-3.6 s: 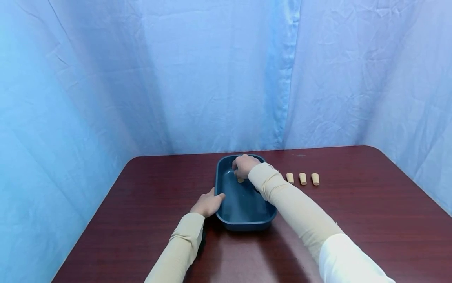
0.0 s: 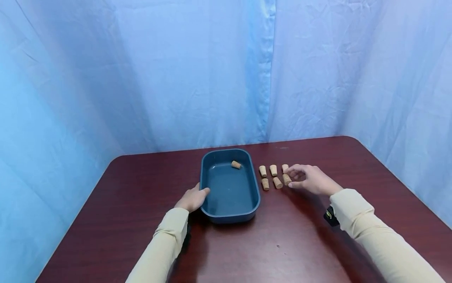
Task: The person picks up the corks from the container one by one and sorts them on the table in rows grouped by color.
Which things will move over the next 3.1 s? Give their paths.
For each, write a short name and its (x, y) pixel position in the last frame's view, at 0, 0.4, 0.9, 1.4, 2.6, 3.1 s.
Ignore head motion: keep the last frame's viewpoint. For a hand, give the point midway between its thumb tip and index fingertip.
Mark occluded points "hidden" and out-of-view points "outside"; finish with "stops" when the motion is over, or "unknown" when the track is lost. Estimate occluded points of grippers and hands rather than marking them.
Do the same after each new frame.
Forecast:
right hand: (289, 179) (292, 181) (291, 181) (288, 175) (241, 158) (230, 157)

